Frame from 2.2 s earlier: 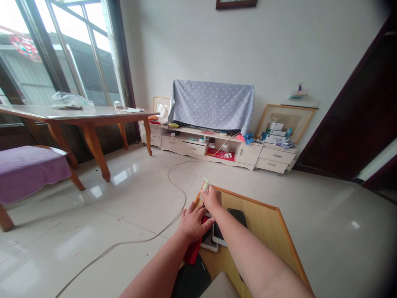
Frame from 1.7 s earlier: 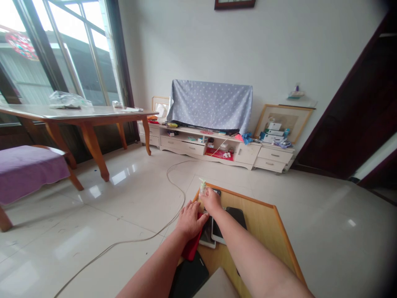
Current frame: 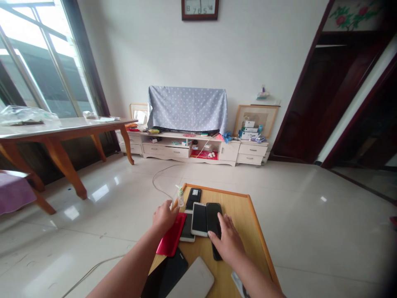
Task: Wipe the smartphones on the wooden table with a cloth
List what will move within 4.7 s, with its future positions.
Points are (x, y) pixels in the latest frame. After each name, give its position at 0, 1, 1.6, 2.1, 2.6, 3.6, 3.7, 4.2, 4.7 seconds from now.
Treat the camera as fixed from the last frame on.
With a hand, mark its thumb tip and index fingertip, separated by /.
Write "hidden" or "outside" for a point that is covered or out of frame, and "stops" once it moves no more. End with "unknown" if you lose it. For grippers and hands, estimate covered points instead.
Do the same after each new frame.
dark smartphone with white sticker: (214, 222) hidden (181, 274) stops
black smartphone: hidden (219, 256) (219, 256) (219, 256) outside outside outside outside outside
small crumpled white-grey cloth: (239, 285) (239, 285) (239, 285) (239, 285) (239, 285) (239, 285) (239, 285) (242, 290) outside
left hand: (179, 207)/(174, 203) outside/(157, 287) outside/(166, 295) outside outside outside outside outside outside

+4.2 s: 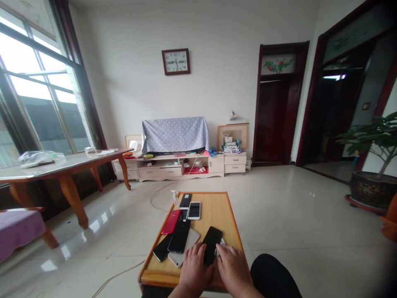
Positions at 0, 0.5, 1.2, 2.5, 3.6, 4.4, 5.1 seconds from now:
black smartphone: (211, 244) (210, 244) (208, 236) (213, 246) (210, 245) stops
small crumpled white-grey cloth: (220, 248) (220, 253) (226, 246) (211, 250) (220, 236) (217, 236) (217, 235)
left hand: (211, 265)/(207, 245) (208, 267)/(204, 246) (202, 248)/(203, 247) (207, 266)/(204, 251) (206, 265)/(207, 262) (205, 266)/(202, 257) (207, 264)/(202, 247)
right hand: (222, 257)/(215, 245) (225, 257)/(220, 253) (229, 246)/(226, 244) (215, 258)/(208, 248) (216, 253)/(214, 244) stops

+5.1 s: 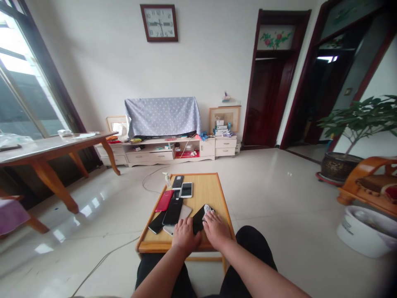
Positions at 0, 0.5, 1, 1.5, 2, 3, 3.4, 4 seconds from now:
small crumpled white-grey cloth: (207, 210) (194, 220) (198, 216) (202, 213) (196, 213) (201, 207) (199, 217) (195, 221)
right hand: (205, 223)/(203, 217) (194, 231)/(191, 225) (196, 227)/(195, 222) (198, 225)/(197, 220) (195, 222)/(194, 214) (199, 212)/(198, 206) (198, 226)/(196, 218) (197, 229)/(193, 222)

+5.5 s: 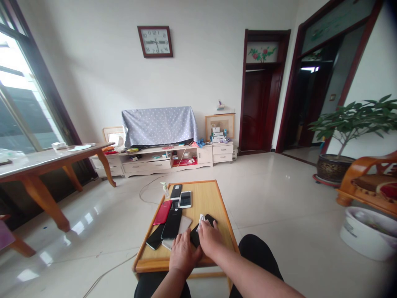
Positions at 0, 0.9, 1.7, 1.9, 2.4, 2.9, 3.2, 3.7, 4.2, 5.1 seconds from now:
black smartphone: (202, 229) (201, 231) (203, 230) (204, 229) (203, 228) (203, 230) (203, 230) (204, 228) (204, 228) (202, 218)
small crumpled white-grey cloth: (202, 219) (205, 219) (201, 228) (196, 239) (198, 236) (200, 232) (201, 230) (195, 236) (198, 225) (203, 211)
left hand: (196, 246)/(191, 229) (197, 247)/(191, 229) (197, 247)/(192, 233) (196, 246)/(193, 234) (193, 248)/(192, 234) (195, 247)/(192, 233) (196, 247)/(192, 233) (194, 246)/(191, 233) (194, 246)/(191, 232) (202, 230)/(198, 223)
right hand: (200, 227)/(197, 225) (209, 226)/(203, 225) (205, 230)/(201, 232) (201, 241)/(196, 241) (195, 247)/(191, 239) (199, 239)/(197, 233) (202, 232)/(199, 229) (198, 236)/(193, 235) (195, 239)/(190, 237) (204, 212)/(202, 211)

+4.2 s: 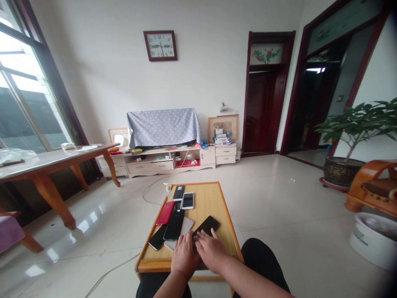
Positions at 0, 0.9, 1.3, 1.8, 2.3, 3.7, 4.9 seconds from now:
black smartphone: (207, 229) (204, 219) (205, 211) (209, 203) (210, 202) (204, 202) (206, 204)
small crumpled white-grey cloth: (201, 227) (205, 212) (206, 204) (204, 205) (201, 206) (200, 199) (203, 212)
left hand: (196, 247)/(193, 233) (204, 231)/(200, 224) (205, 221)/(201, 215) (199, 216)/(199, 210) (199, 216)/(198, 206) (201, 213)/(195, 204) (201, 216)/(197, 207)
right hand: (198, 241)/(192, 238) (206, 213)/(204, 212) (207, 206)/(205, 204) (202, 210)/(199, 205) (203, 209)/(198, 205) (202, 201)/(199, 198) (206, 213)/(202, 213)

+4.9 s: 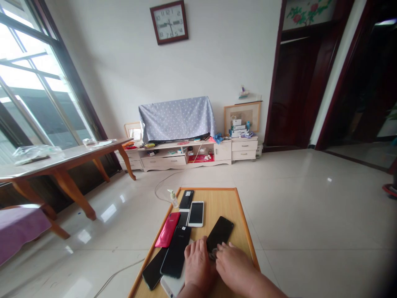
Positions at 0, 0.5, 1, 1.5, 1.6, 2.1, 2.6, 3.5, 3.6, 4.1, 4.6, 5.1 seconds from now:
small crumpled white-grey cloth: (214, 253) (214, 252) (211, 248) (212, 249) (213, 245) (213, 245) (214, 248) (225, 226) (227, 224) (222, 230) stops
right hand: (219, 259)/(213, 253) (217, 258)/(214, 251) (214, 256)/(209, 247) (214, 255)/(209, 247) (217, 250)/(214, 242) (214, 255)/(213, 244) (216, 253)/(212, 248) (227, 232)/(226, 226) (229, 229)/(229, 224) (225, 236)/(223, 229) (222, 240)/(221, 229) (222, 241)/(221, 230)

